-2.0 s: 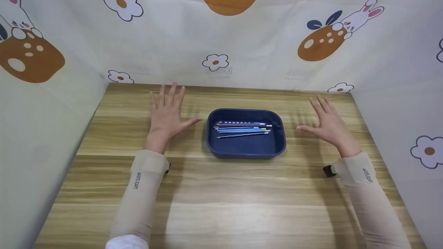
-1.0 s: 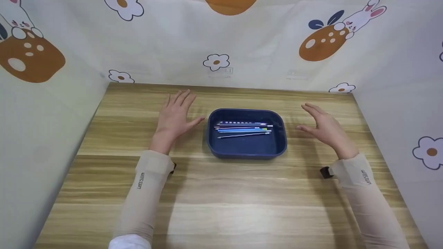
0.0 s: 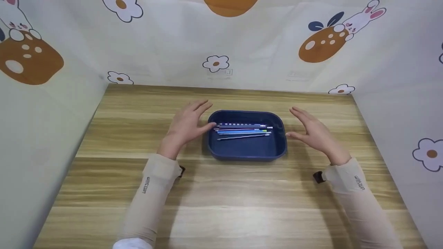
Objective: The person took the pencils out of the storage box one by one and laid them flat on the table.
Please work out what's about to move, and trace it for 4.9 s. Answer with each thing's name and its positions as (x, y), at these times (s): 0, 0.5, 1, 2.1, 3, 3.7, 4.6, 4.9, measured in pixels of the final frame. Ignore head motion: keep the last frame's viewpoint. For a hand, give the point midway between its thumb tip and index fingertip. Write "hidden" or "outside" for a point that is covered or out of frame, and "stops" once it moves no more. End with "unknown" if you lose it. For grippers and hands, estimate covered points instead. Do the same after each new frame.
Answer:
left hand: (211, 115) (217, 119) (227, 125) unknown
right hand: (286, 123) (275, 129) (270, 137) stops

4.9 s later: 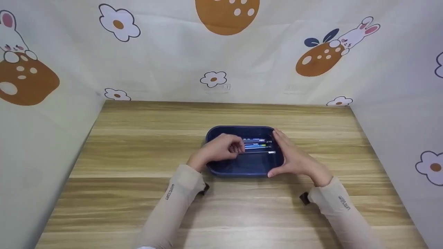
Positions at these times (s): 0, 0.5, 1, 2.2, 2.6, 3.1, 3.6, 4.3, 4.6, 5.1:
black pencil with white eraser: (246, 153) (243, 148) (241, 146) (219, 141) (210, 139) (198, 139) (184, 138) (175, 141) (175, 143) (175, 146)
left hand: (236, 155) (233, 149) (231, 147) (208, 145) (199, 143) (188, 144) (177, 143) (167, 145) (166, 147) (167, 150)

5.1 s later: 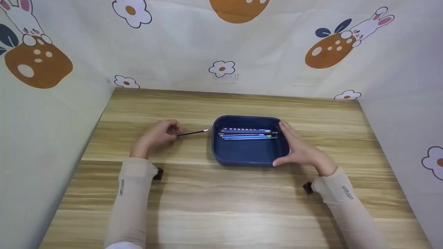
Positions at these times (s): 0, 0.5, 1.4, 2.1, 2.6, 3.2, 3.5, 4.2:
left hand: (174, 137) (175, 140) (175, 142) (187, 141) (195, 140) (208, 140) (214, 140) (225, 140)

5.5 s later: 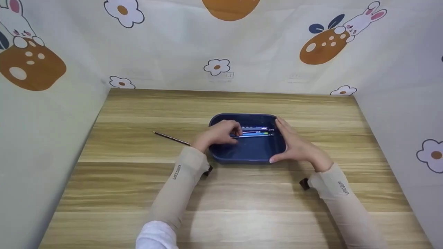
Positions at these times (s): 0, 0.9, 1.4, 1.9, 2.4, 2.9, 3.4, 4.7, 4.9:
pale blue pencil with silver end: (247, 136) (248, 137) (248, 139) (250, 143) (252, 141) (251, 137) (247, 132) (221, 134) (213, 135)
left hand: (236, 141) (236, 141) (236, 142) (237, 144) (239, 142) (237, 139) (234, 134) (206, 136) (198, 137)

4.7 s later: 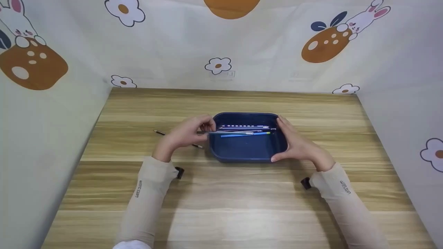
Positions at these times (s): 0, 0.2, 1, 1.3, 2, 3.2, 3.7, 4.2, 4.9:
pale blue pencil with silver end: (222, 133) (214, 134) (186, 138) (179, 142) (175, 150) (175, 146) stops
left hand: (207, 135) (199, 136) (172, 141) (166, 144) (161, 151) (173, 144) (187, 143) (200, 142) (227, 140)

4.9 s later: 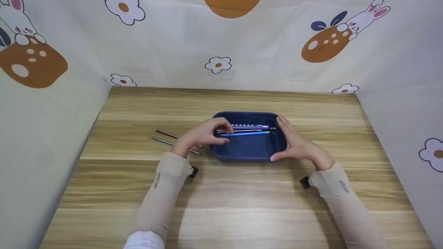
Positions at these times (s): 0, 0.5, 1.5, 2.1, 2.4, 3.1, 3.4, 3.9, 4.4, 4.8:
left hand: (227, 139) (237, 140) (233, 138) (233, 138) (233, 139) (232, 140) (234, 139) (236, 136) (235, 133) (226, 138)

